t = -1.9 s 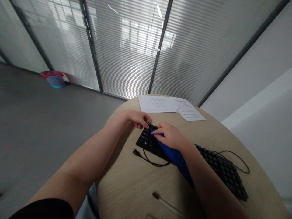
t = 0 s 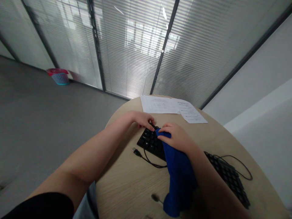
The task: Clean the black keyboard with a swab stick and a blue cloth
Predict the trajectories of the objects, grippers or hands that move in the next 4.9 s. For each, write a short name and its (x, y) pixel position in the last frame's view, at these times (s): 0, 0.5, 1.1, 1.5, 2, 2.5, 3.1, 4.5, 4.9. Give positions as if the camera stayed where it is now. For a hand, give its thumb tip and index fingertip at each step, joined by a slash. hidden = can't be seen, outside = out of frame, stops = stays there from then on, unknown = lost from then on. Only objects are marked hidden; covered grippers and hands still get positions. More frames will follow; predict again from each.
blue cloth: (179, 172) (179, 173) (178, 173) (178, 174) (179, 174) (181, 173) (180, 174) (184, 175) (182, 176)
left hand: (154, 133)/(154, 127) (153, 134)/(154, 128) (153, 134)/(154, 128) (153, 134)/(154, 128) (153, 133)/(153, 128) (155, 133)/(155, 127) (156, 134)/(156, 128) (158, 134)/(157, 129) (159, 135)/(159, 130)
right hand: (160, 136)/(158, 134) (159, 138)/(156, 138) (158, 137)/(155, 138) (157, 137)/(154, 139) (159, 137)/(158, 138) (163, 137)/(160, 138) (161, 140)/(159, 140) (172, 139)/(169, 142) (166, 142)/(162, 143)

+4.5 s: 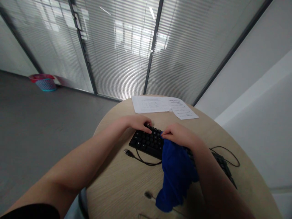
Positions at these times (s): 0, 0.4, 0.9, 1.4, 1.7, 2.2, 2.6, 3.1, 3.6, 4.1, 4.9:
left hand: (150, 134)/(150, 129) (152, 135)/(151, 130) (152, 135)/(151, 130) (151, 135)/(151, 130) (151, 135)/(151, 129) (151, 135)/(151, 130) (152, 135)/(151, 130) (152, 135)/(151, 130) (152, 134)/(151, 130) (156, 136)/(155, 130) (156, 136)/(156, 131)
right hand: (164, 137)/(161, 140) (158, 140)/(155, 142) (158, 140)/(155, 142) (158, 140)/(155, 142) (157, 139)/(155, 140) (157, 137)/(154, 139) (157, 137)/(154, 139) (155, 138)/(153, 140) (164, 138)/(162, 141) (162, 140)/(158, 140) (161, 139)/(157, 140)

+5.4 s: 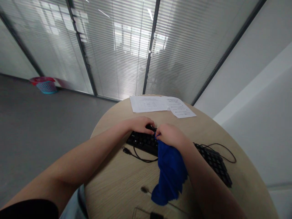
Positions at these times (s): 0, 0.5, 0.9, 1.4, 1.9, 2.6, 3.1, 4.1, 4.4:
right hand: (158, 137)/(155, 138) (159, 136)/(157, 138) (179, 141)/(177, 144) (166, 138)/(163, 137) (165, 140)/(160, 138) stops

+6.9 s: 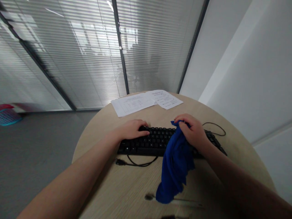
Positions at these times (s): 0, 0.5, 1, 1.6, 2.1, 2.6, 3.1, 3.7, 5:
blue cloth: (176, 159) (174, 166) (174, 166) (174, 164) (174, 164) stops
right hand: (179, 124)/(174, 126) (166, 139)/(161, 139) (165, 140)/(161, 140) (165, 137)/(160, 137) (166, 138)/(161, 138) (166, 137)/(162, 139) (167, 137)/(163, 139) (170, 139)/(165, 139) (175, 140)/(169, 141)

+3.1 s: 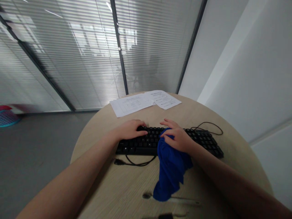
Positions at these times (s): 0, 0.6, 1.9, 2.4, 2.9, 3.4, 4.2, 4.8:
blue cloth: (172, 164) (174, 162) (174, 164) (174, 164) (174, 163) (174, 164) (174, 162) (253, 146)
right hand: (165, 137)/(161, 139) (168, 139)/(163, 139) (173, 140)/(167, 141) (171, 138)/(167, 138) (171, 138)/(167, 139) (171, 138)/(168, 139) (176, 129)/(175, 134) (274, 90)/(265, 99)

